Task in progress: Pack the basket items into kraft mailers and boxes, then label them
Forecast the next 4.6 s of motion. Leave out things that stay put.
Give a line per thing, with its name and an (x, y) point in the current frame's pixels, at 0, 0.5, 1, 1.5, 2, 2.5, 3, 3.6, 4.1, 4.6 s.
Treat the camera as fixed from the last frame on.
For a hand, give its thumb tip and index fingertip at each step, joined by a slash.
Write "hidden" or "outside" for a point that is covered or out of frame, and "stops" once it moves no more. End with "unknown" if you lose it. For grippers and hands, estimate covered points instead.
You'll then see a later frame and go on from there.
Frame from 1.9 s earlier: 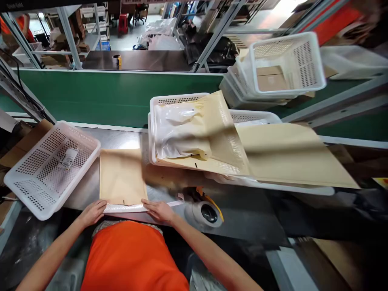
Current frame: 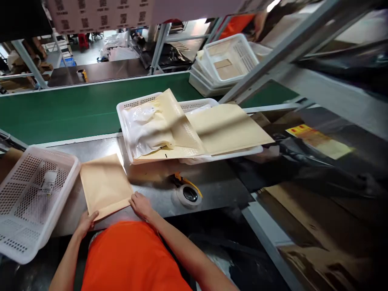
white shipping label: (48, 182) (48, 182) (46, 188) (106, 197) (123, 213) (117, 208) (119, 209) (126, 220) (126, 222) (117, 197)
left hand: (97, 208)/(97, 213) (48, 188)/(56, 186) (45, 188)/(47, 187) (105, 212)/(112, 201) (115, 195)/(114, 196) (116, 196)/(118, 198) (117, 198)/(119, 202) (124, 205)/(120, 212) (117, 214)/(116, 221) (105, 234)/(107, 237)

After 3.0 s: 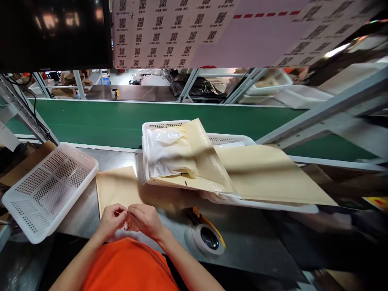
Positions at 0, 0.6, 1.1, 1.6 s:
white shipping label: (127, 223) (132, 237) (130, 240) (125, 212)
left hand: (129, 211)/(129, 215) (134, 219)/(128, 225) (122, 229)/(120, 236) (104, 247)/(105, 250)
right hand: (130, 213)/(124, 214) (132, 223)/(129, 226) (142, 249)/(141, 255) (128, 202)/(129, 197)

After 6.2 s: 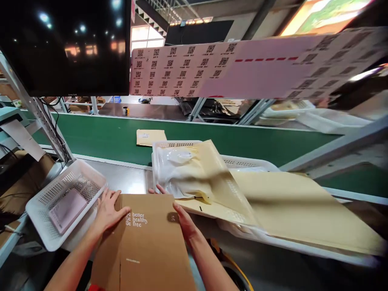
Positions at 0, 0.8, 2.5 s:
brown printed cardboard box: (144, 242) (135, 245) (146, 239)
yellow tape dispenser with tape roll: (229, 271) (229, 271) (216, 278)
right hand: (171, 204)/(154, 196) (157, 202)/(151, 194) (221, 267)/(228, 271)

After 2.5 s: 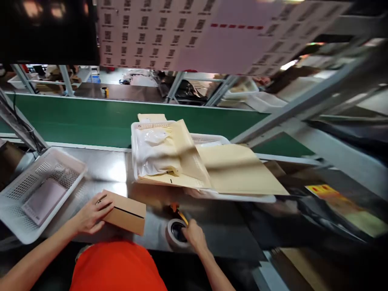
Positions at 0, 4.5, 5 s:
brown printed cardboard box: (123, 213) (121, 210) (110, 213)
pink product box: (44, 200) hidden (85, 192)
yellow tape dispenser with tape roll: (178, 230) (187, 214) (187, 214)
right hand: (183, 221)/(187, 223) (133, 200)/(139, 197) (103, 217)/(114, 177)

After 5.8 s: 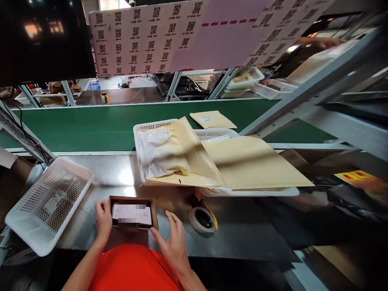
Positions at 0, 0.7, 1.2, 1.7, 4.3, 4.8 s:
brown printed cardboard box: (132, 214) (131, 211) (132, 222) (121, 219) hidden hidden
yellow tape dispenser with tape roll: (202, 217) (202, 217) (185, 229) (135, 225) (160, 232) (196, 209)
left hand: (107, 199)/(109, 204) (122, 214)/(126, 203) (117, 218)/(123, 216) (111, 213)/(116, 211) unknown
right hand: (149, 228)/(155, 210) (167, 208)/(169, 203) (192, 227)/(188, 216) (145, 229)/(133, 217) (167, 241)/(156, 229) unknown

